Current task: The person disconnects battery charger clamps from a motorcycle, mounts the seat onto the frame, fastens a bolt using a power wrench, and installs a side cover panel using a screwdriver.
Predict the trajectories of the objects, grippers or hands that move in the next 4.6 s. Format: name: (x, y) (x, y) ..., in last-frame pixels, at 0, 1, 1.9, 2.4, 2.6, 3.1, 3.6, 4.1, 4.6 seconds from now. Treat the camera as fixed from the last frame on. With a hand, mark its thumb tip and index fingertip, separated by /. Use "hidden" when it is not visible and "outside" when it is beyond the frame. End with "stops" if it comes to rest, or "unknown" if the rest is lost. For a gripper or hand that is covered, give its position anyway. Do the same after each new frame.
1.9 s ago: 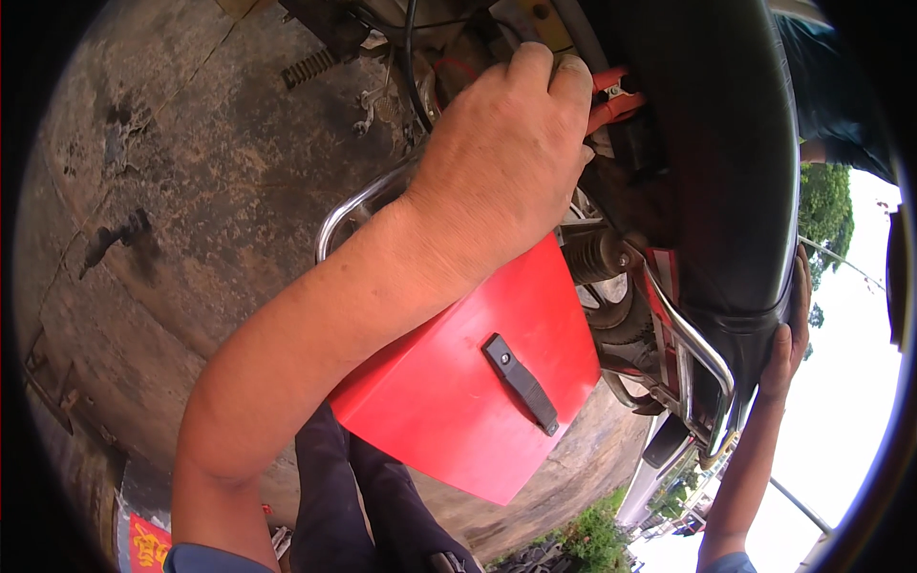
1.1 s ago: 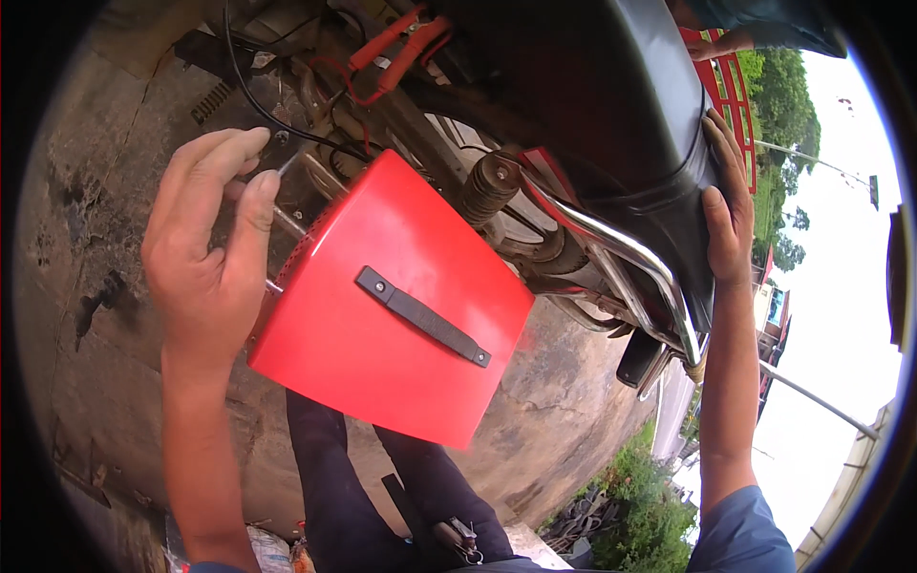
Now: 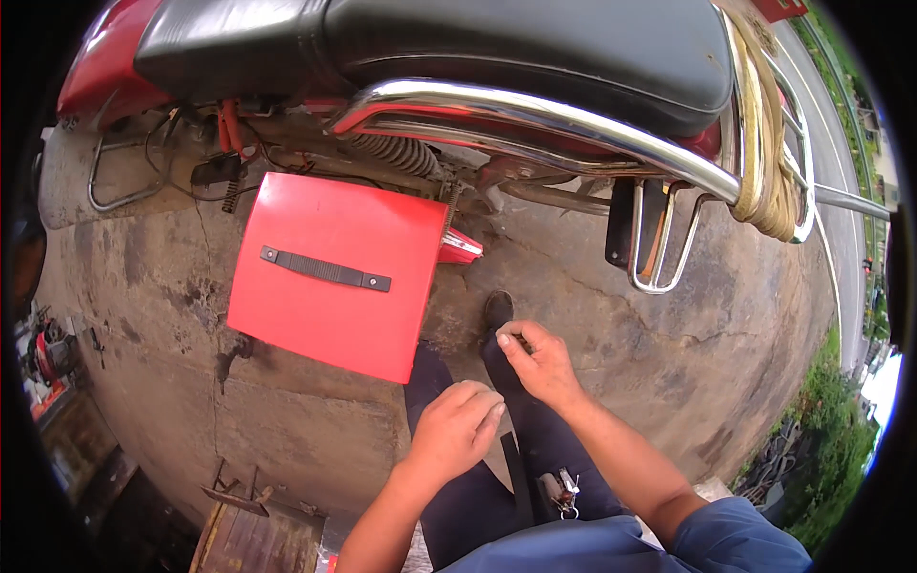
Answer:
red battery charger: (338, 275) (338, 283) (288, 267) (315, 262) (344, 270) (350, 297) stops
left hand: (496, 407)/(498, 399) (358, 263)/(342, 278) (298, 294)/(267, 313) (301, 255)/(276, 280) (301, 234)/(272, 261) (305, 193)/(279, 215) outside outside outside
right hand: (504, 337)/(502, 327) (450, 257)/(442, 247) (403, 208)/(402, 199) (431, 231)/(435, 230) (425, 251)/(423, 246) (423, 203)/(423, 194) (386, 140)/(383, 126) (337, 98)/(336, 92) (323, 90)/(327, 83)

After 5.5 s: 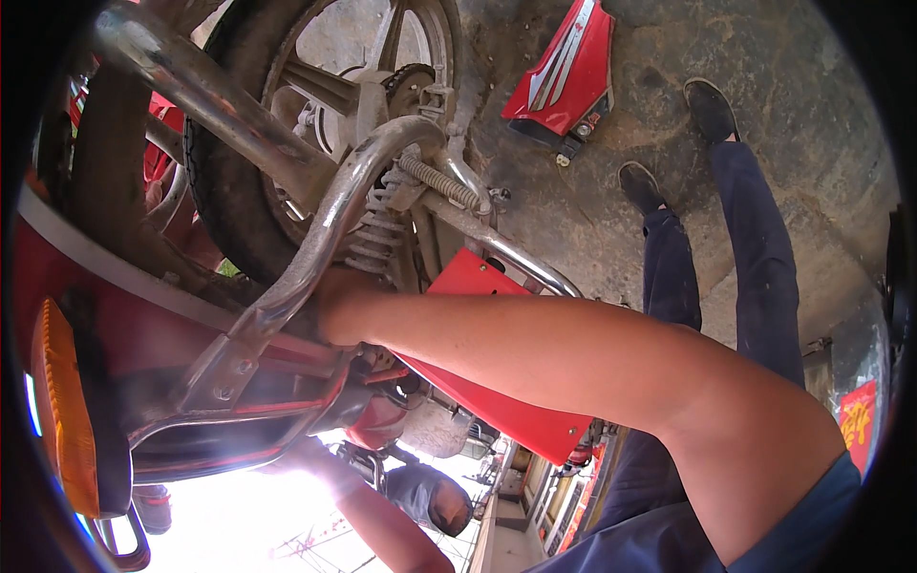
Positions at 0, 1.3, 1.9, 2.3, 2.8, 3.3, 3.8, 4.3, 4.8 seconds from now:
left hand: (252, 419)/(225, 439) (245, 421)/(229, 429) (243, 423)/(227, 431) (244, 425)/(228, 431) (247, 424)/(231, 429) (247, 428)/(231, 432) (246, 422)/(230, 425) (254, 421)/(233, 430) (257, 411)/(242, 399)
right hand: (333, 322)/(333, 318) (331, 334)/(330, 325) (331, 333)/(328, 340) (343, 340)/(341, 333) (336, 333)/(335, 337) (331, 341)/(337, 324) (328, 337)/(330, 321) (333, 319)/(338, 309) (613, 344)/(613, 318)

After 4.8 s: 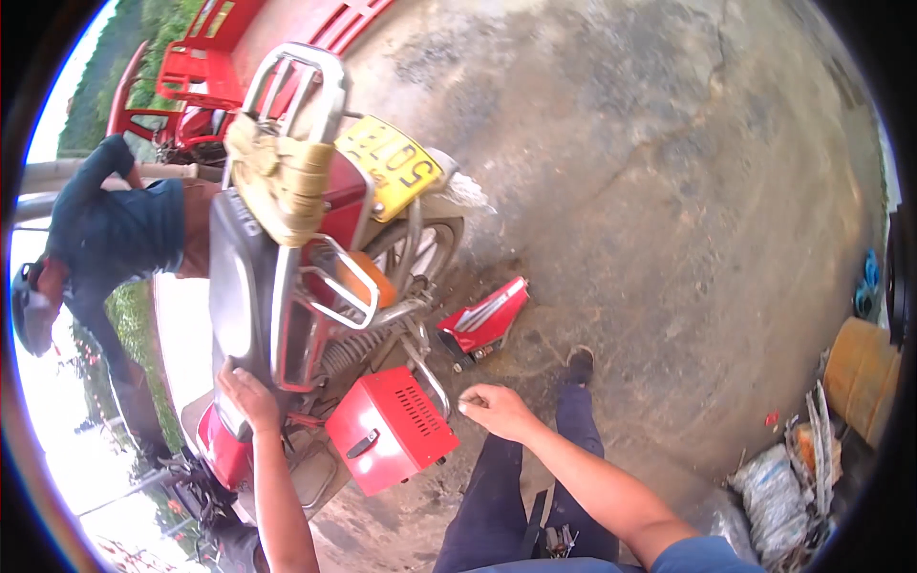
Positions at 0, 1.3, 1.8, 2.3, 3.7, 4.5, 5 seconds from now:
cordless impact wrench: hidden (485, 503) (485, 503) (485, 503) (495, 508) (505, 485) outside
left hand: (239, 370)/(228, 357) (229, 138)/(233, 125) (341, 306)/(360, 294) (659, 520)/(655, 516) (501, 519)/(508, 519) (542, 501)/(526, 495) outside
right hand: (462, 406)/(464, 404) outside (194, 55)/(203, 67) outside/(451, 572) (500, 511)/(490, 514) (513, 496)/(500, 478) outside

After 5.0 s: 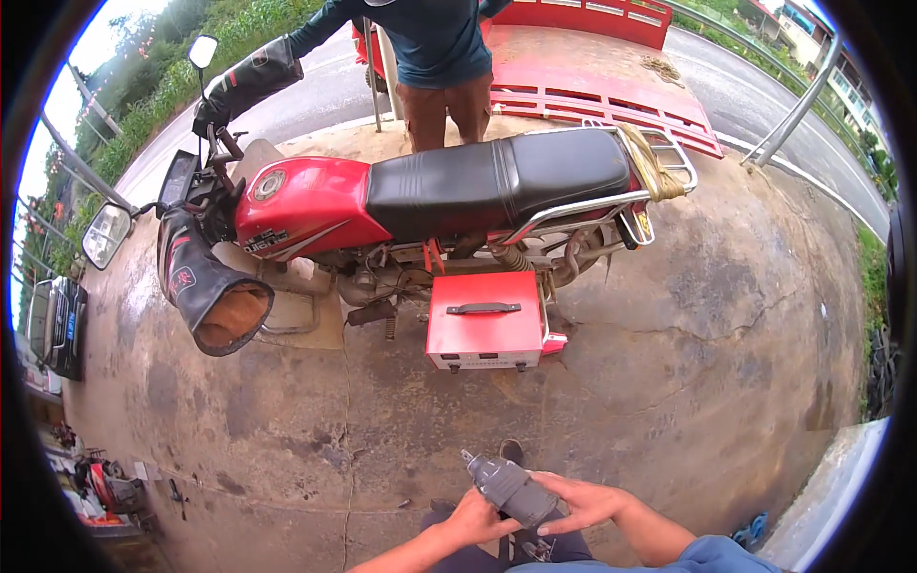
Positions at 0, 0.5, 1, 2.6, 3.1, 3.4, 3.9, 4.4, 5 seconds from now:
cordless impact wrench: (513, 490) (638, 421) (593, 454) (566, 390) (558, 393) (556, 395) (552, 389) stops
left hand: (529, 519)/(527, 487) (492, 388)/(500, 385) (445, 227)/(442, 241) (370, 196)/(368, 191) (369, 197)/(369, 194) (369, 196)/(370, 198) (370, 202)/(370, 205) (375, 144)/(369, 155) (396, 122)/(394, 127)
right hand: (537, 527)/(520, 474) (622, 426)/(626, 426) (573, 438)/(601, 431) (537, 382)/(560, 375) (534, 389)/(555, 381) (532, 395)/(551, 386) (530, 397)/(547, 386) (531, 388)/(545, 377) (535, 394)/(543, 373)

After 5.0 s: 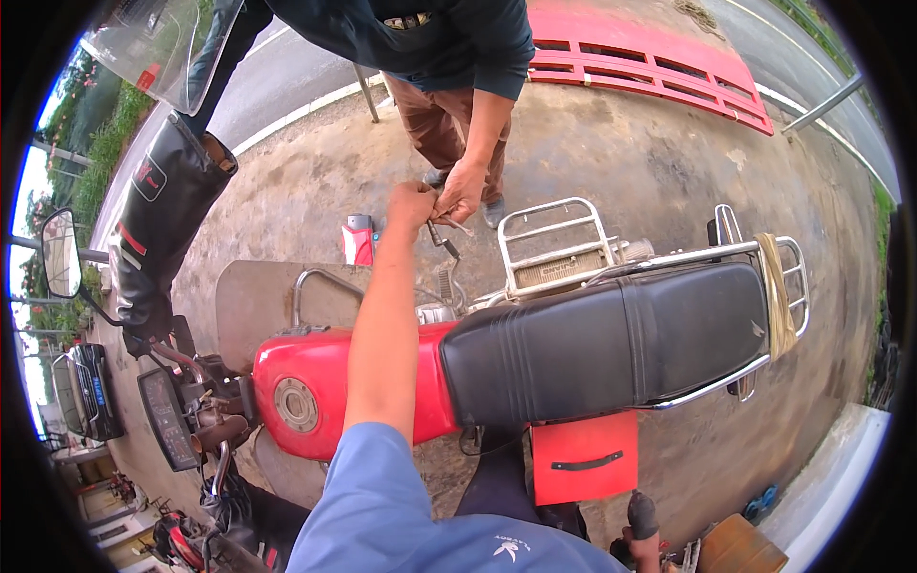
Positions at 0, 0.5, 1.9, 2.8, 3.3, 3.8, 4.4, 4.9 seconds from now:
cordless impact wrench: (640, 520) (643, 525) (636, 548) (654, 552) (640, 527) (630, 508) (635, 491) (640, 498)
long metal socket: hidden hidden hidden (649, 512) (644, 491) (558, 432) (494, 345) (491, 331)
left hand: (425, 189)/(421, 194) (407, 202)/(431, 227) (588, 542)/(592, 539) (652, 511)/(646, 516) (646, 490)/(642, 496) (561, 428)/(556, 436) (501, 346)/(489, 344) (496, 333)/(483, 331)
right hand: (626, 524)/(633, 505) (629, 533)/(636, 512) (630, 551)/(635, 546) (647, 557)/(661, 531) (634, 530)/(648, 508) (625, 503)/(622, 494) (653, 491)/(649, 488) unknown

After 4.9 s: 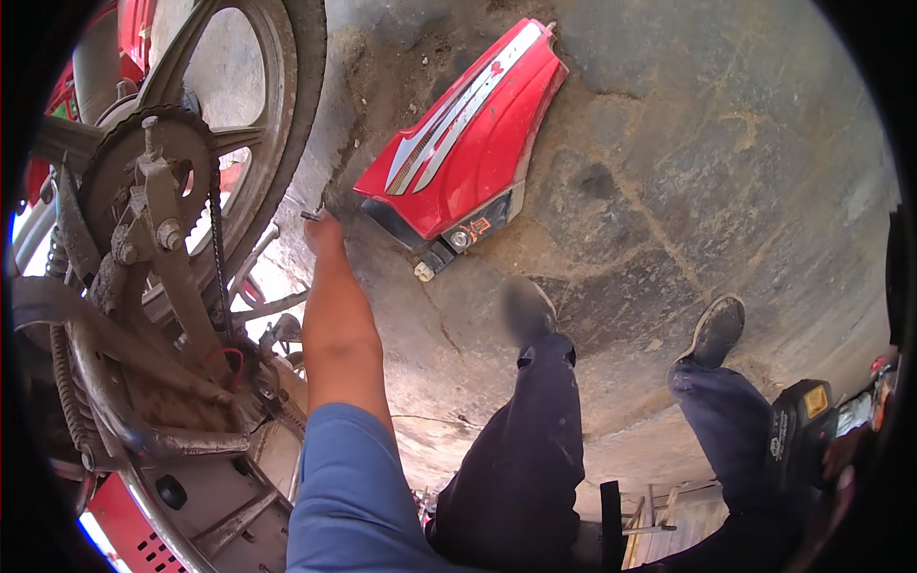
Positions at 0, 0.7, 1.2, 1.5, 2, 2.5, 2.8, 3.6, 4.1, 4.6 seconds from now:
cordless impact wrench: (747, 538) outside hidden hidden hidden hidden hidden hidden hidden hidden

